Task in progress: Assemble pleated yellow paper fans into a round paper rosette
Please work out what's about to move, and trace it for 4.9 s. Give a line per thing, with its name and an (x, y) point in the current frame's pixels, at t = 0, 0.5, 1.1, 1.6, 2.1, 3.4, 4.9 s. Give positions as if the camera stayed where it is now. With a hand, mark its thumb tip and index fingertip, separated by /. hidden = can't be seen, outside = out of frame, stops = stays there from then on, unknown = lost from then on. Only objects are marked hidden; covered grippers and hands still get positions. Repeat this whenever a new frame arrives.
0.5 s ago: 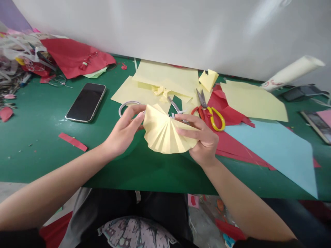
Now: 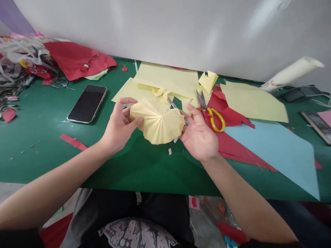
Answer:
pleated yellow paper rosette: (158, 121) (165, 126) (163, 127) (163, 125) (160, 125) (157, 124) (122, 62)
left hand: (144, 119)/(137, 104) (151, 124)/(151, 120) (152, 126)/(148, 122) (150, 123)/(146, 115) (144, 114)/(141, 112) (138, 111)/(141, 105) (139, 87)/(137, 79)
right hand: (190, 120)/(185, 103) (176, 129)/(176, 120) (176, 128)/(175, 127) (176, 127)/(179, 118) (175, 126)/(177, 118) (176, 124)/(175, 118) (176, 126)/(172, 127)

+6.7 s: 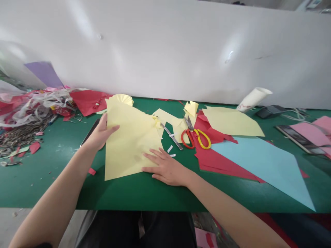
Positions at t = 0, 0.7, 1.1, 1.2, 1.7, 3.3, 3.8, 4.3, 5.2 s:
large yellow paper sheet: (132, 140) (92, 106) (97, 107) (100, 110) (112, 111) (143, 141) (137, 147) (139, 152) (139, 170)
thin white tape roll: (133, 138) (133, 138) (132, 132) (136, 128) (138, 122) stops
flat yellow paper offcut: (140, 126) (140, 126) (138, 120) (140, 114) (142, 113) stops
crumpled yellow paper scraps: (156, 121) (156, 121) (152, 118) (154, 116) (159, 114) stops
left hand: (121, 126)/(117, 111) (87, 121)/(70, 108) (88, 119)/(75, 104) (87, 119)/(76, 104) (99, 118)/(96, 108) (116, 128)/(111, 113) (113, 128)/(114, 121) (135, 149)/(139, 147) (129, 145)/(123, 134)
right hand: (153, 176)/(141, 171) (164, 148)/(158, 139) (145, 139)/(143, 129) (146, 134)/(146, 125) (148, 134)/(148, 116) (157, 165)/(139, 156) (162, 167)/(154, 168) (158, 149)/(171, 156) (154, 197)/(160, 189)

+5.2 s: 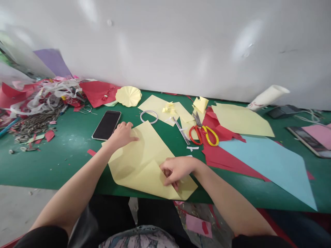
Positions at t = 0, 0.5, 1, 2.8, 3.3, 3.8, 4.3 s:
large yellow paper sheet: (147, 162) (150, 161) (157, 154) (170, 149) (165, 133) (145, 161) (157, 157)
left hand: (138, 138)/(132, 127) (139, 127)/(141, 130) (142, 129)/(148, 131) (144, 130)/(146, 126) (144, 130)/(144, 126) unknown
right hand: (164, 188)/(169, 181) (161, 180)/(169, 176) (166, 150)/(169, 151) (181, 125)/(193, 106) (189, 120)/(189, 114) (170, 175)/(170, 173) (188, 146)/(186, 128)

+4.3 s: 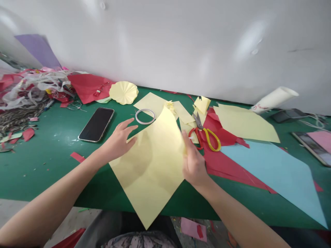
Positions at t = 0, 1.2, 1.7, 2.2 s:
large yellow paper sheet: (151, 164) (163, 164) (163, 165) hidden
left hand: (136, 136)/(137, 127) (146, 166)/(152, 151) (144, 161)/(144, 137) (143, 160)/(144, 139)
right hand: (187, 151)/(185, 132) (158, 203)/(142, 182) (157, 182)/(152, 157) unknown

